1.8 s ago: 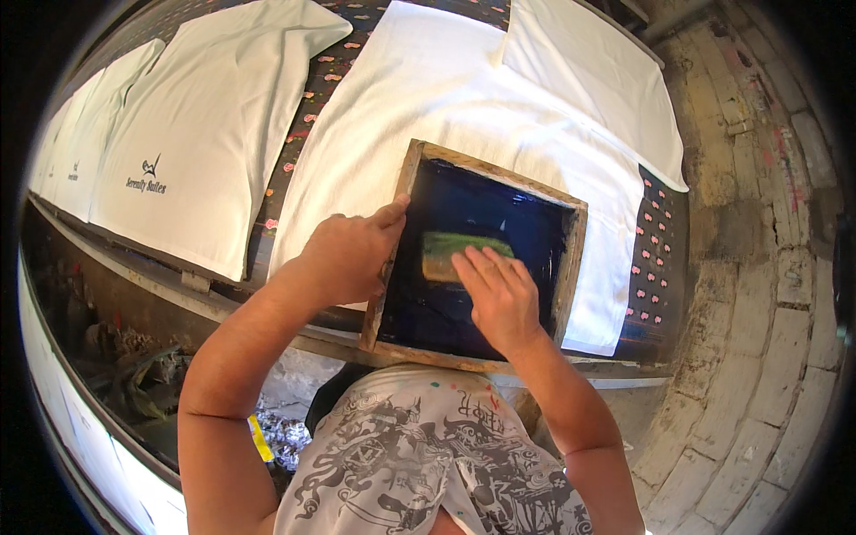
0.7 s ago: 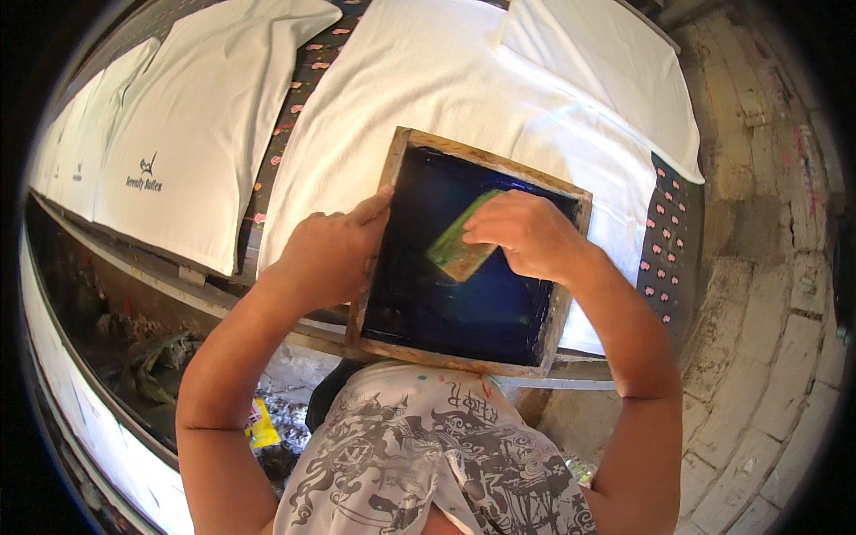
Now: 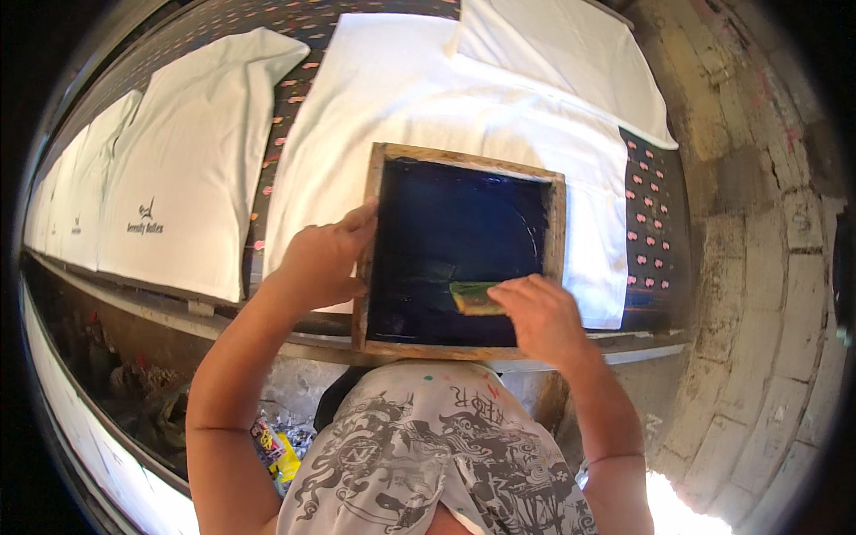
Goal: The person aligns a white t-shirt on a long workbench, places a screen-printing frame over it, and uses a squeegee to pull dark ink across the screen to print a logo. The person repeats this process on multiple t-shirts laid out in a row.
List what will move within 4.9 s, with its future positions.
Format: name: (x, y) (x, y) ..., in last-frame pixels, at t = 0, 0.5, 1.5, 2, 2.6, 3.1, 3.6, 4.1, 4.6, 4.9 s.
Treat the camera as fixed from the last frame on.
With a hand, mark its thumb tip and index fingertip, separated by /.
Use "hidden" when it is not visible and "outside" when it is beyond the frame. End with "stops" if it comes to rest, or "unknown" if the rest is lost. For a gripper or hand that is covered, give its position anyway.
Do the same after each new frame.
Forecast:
green wooden squeegee: (487, 297) (437, 191) (491, 205) (463, 310) (439, 284) (452, 206) (439, 238) (502, 286) (480, 288) (464, 191)
left hand: (354, 288)/(369, 223) (359, 286)/(370, 222) (356, 287)/(368, 219) (355, 284)/(369, 221) (356, 286)/(365, 225) (359, 282)/(370, 216) (351, 284)/(368, 229) (349, 288)/(367, 225) (362, 273)/(371, 217) (405, 258)/(406, 244)
right hand: (509, 307)/(494, 292) (461, 201)/(437, 183) (522, 214)/(493, 197) (491, 311)/(467, 302) (461, 306)/(434, 283) (479, 216)/(461, 198) (464, 237)/(439, 236) (526, 294)/(502, 285) (510, 290)/(487, 280) (493, 198)/(474, 182)

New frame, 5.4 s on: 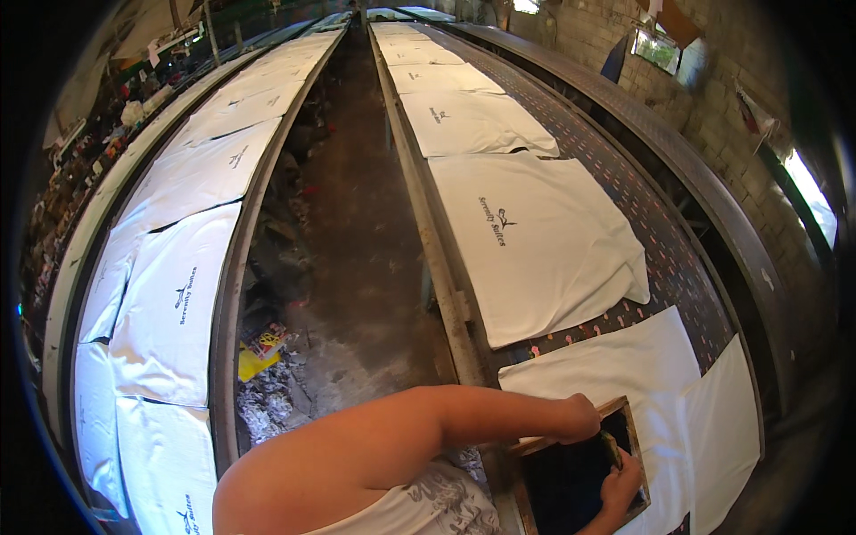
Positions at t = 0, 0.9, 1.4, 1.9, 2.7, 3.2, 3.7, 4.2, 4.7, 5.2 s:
green wooden squeegee: (613, 452) (616, 452) (613, 451) (608, 454) (618, 444) (554, 488) (580, 489) (612, 464) (588, 472) (564, 519)
left hand: (550, 443)/(576, 430) (598, 423)/(600, 420) (591, 420)/(602, 417) (595, 418)/(603, 416) (592, 415)/(597, 407) (589, 415)/(596, 413) (583, 412)/(592, 412) (586, 416)/(594, 414) (586, 414)/(594, 413) (581, 408)/(594, 402)
right hand: (614, 472)/(620, 451) (614, 468)/(619, 449) (614, 469)/(617, 449) (609, 473)/(614, 453) (619, 458)/(622, 441) (553, 503)/(558, 487) (575, 507)/(582, 486) (615, 480)/(618, 465) (597, 486)/(593, 474) (556, 533)/(566, 517)

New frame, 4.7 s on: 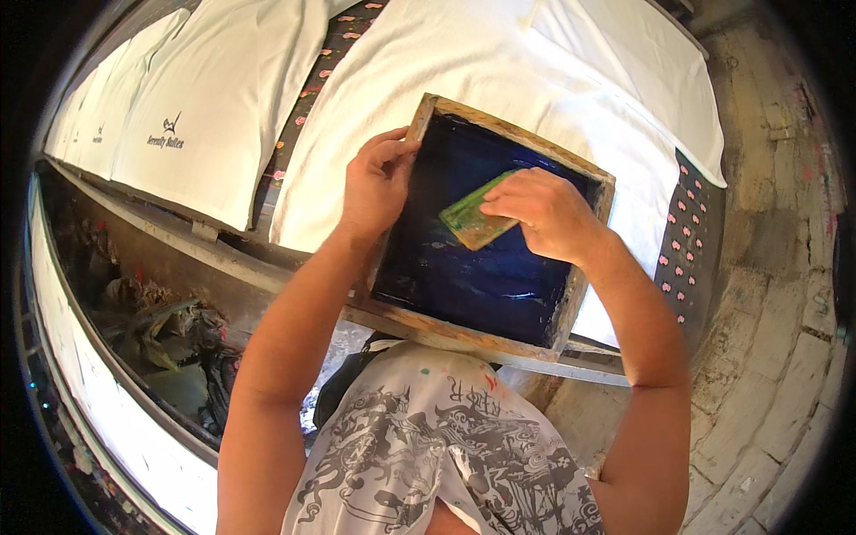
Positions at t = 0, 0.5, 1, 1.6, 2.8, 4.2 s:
green wooden squeegee: (484, 211) (519, 280) (496, 200) (455, 272) (494, 221) (453, 271)
right hand: (515, 215)/(491, 209) (530, 301)/(518, 278) (526, 213)/(504, 193) (468, 298)/(448, 270) (524, 227)/(496, 220) (472, 294)/(450, 266)

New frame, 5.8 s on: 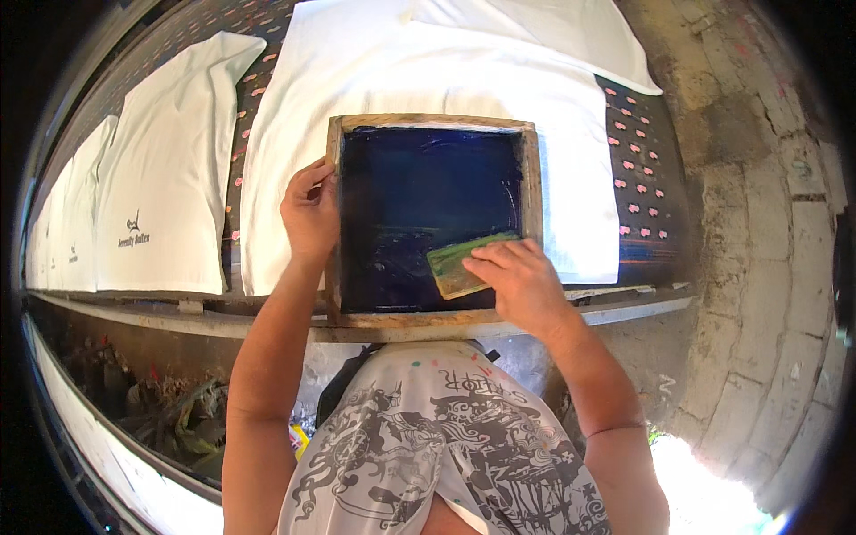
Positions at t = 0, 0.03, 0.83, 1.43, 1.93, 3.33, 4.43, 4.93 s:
wooden screen-printing frame: (433, 218) (433, 219) (434, 206) (435, 206) (434, 213) (440, 194) (479, 457) (589, 434)
green wooden squeegee: (473, 266) (472, 269) (399, 182) (401, 145) (455, 193) (479, 287) (545, 435) (630, 404)
left hand: (331, 176)/(332, 165) (332, 175)/(332, 164) (344, 233)/(331, 218) (343, 238)/(334, 229) (332, 249)/(324, 236) (335, 260)/(347, 225) (485, 510)/(471, 518) (570, 485)/(562, 494)
right hand: (494, 280)/(469, 262) (492, 284)/(468, 265) (429, 194)/(401, 179) (433, 155)/(404, 145) (479, 189)/(451, 195) (529, 285)/(539, 244) (586, 417)/(553, 411) (666, 381)/(652, 376)

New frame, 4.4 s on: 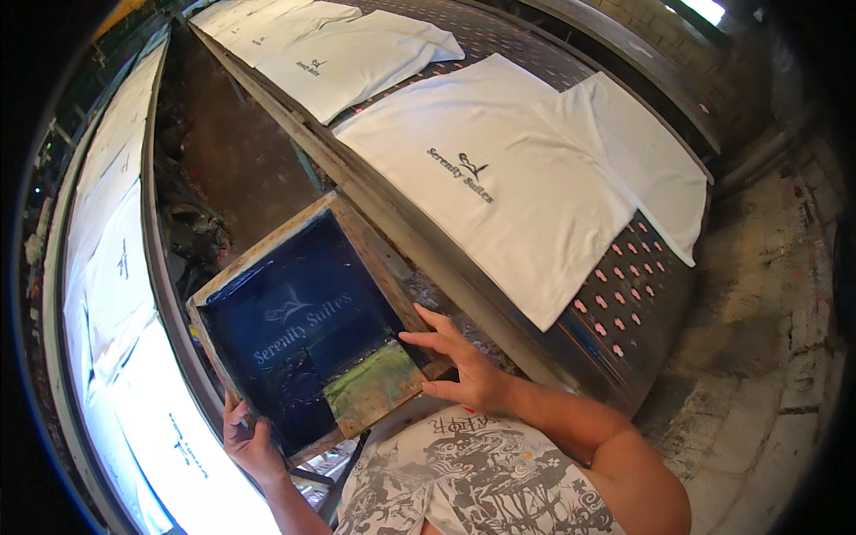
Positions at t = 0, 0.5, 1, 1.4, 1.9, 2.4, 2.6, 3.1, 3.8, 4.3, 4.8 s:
wooden screen-printing frame: (316, 329) (409, 416) (512, 470) (526, 447) (571, 424) (607, 375) (616, 356) (642, 305) (667, 245) (680, 222) (697, 199)
green wooden squeegee: (374, 388) (473, 455) (559, 482) (575, 461) (615, 422) (648, 383) (655, 371) (673, 315) (696, 267) (703, 246) (718, 219)
left hand: (262, 420)/(246, 401) (344, 493)/(327, 480) outside/(433, 534) (462, 519)/(451, 513) (527, 513)/(521, 509) (569, 457)/(563, 450) (576, 439)/(573, 430) (626, 391)/(622, 381) (652, 309)/(651, 294) (667, 278)/(666, 263) (692, 243)/(692, 230)
right hand: (421, 391)/(401, 334) (527, 458)/(514, 413) (608, 475)/(597, 443) (619, 455)/(610, 423) (651, 403)/(634, 376) (675, 362)/(659, 334) (680, 349)/(668, 320) (687, 293)/(674, 267) (713, 250)/(695, 229) (718, 233)/(703, 214) (728, 208)/(714, 192)

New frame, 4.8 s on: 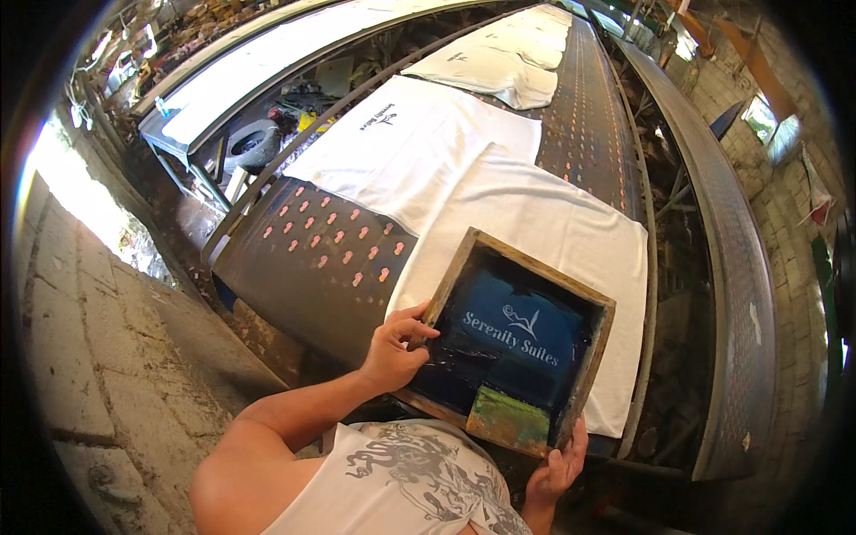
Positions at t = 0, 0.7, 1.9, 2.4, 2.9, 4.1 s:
wooden screen-printing frame: (506, 346) (581, 377) (625, 407) (631, 385) (638, 299) (630, 177)
green wooden squeegee: (508, 421) (572, 447) (619, 464) (634, 442) (660, 350) (666, 212)
left hand: (422, 351)/(435, 335) (500, 382)/(516, 369) (554, 424)/(570, 415) (557, 419)/(571, 411) (588, 348)/(597, 329) (625, 232)/(630, 209)
right hand: (555, 452)/(574, 417) (605, 473)/(622, 447) (642, 477)/(653, 453) (658, 450)/(668, 418) (684, 354)/(683, 324) (635, 214)/(622, 178)

